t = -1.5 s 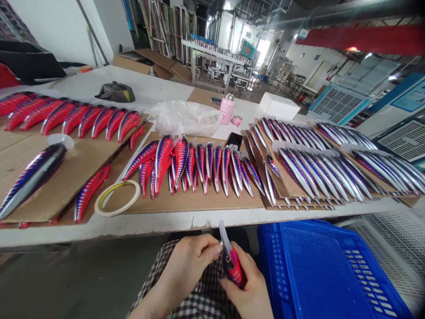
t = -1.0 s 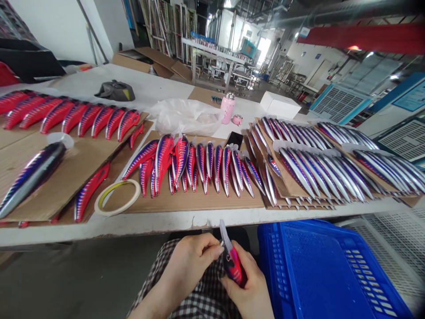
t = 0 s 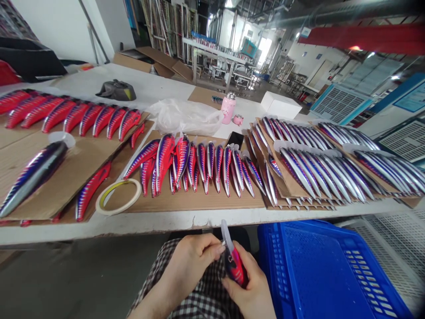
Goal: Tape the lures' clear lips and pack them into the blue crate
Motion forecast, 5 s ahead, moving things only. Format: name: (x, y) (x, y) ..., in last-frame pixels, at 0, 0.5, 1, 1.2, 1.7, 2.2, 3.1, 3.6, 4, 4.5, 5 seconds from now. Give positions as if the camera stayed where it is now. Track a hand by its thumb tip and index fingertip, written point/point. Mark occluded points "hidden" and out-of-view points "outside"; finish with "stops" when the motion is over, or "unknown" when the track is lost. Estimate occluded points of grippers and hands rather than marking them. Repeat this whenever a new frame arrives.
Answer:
left hand: (220, 246)/(221, 259) (218, 245)/(221, 257) (221, 245)/(222, 258) (220, 243)/(221, 258) (216, 244)/(217, 257) (220, 241)/(221, 256) (219, 244)/(224, 245) (220, 242)/(222, 239) (221, 245)/(220, 239) (219, 250)/(214, 243) (216, 250)/(219, 248)

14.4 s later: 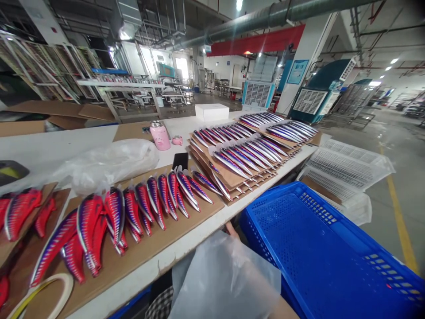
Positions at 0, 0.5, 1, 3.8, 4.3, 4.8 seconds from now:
translucent white plastic sheet: (224, 282) (268, 272) (341, 254) (316, 261) (329, 264) (335, 261)
right hand: (214, 234)/(215, 230) (296, 223)/(291, 215) unknown

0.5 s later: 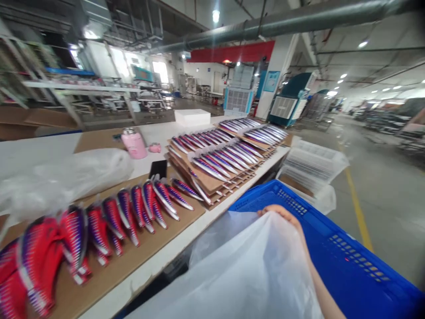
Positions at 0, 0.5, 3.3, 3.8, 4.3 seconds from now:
translucent white plastic sheet: (246, 270) (310, 241) (294, 253) (305, 253) (309, 249)

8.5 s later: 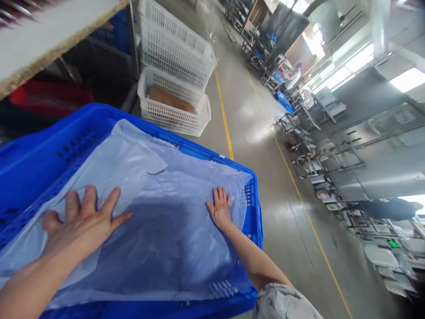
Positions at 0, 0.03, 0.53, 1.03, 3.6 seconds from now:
translucent white plastic sheet: (149, 222) (152, 222) (168, 224) (183, 208) (169, 228)
left hand: (125, 202)/(117, 190) (125, 202)/(117, 190) (130, 212)/(121, 192) (128, 228)/(117, 200) (75, 259)/(61, 262)
right hand: (208, 200)/(214, 188) (210, 201)/(216, 189) (210, 245)/(203, 222) (107, 159)/(112, 146) (222, 187)/(223, 181)

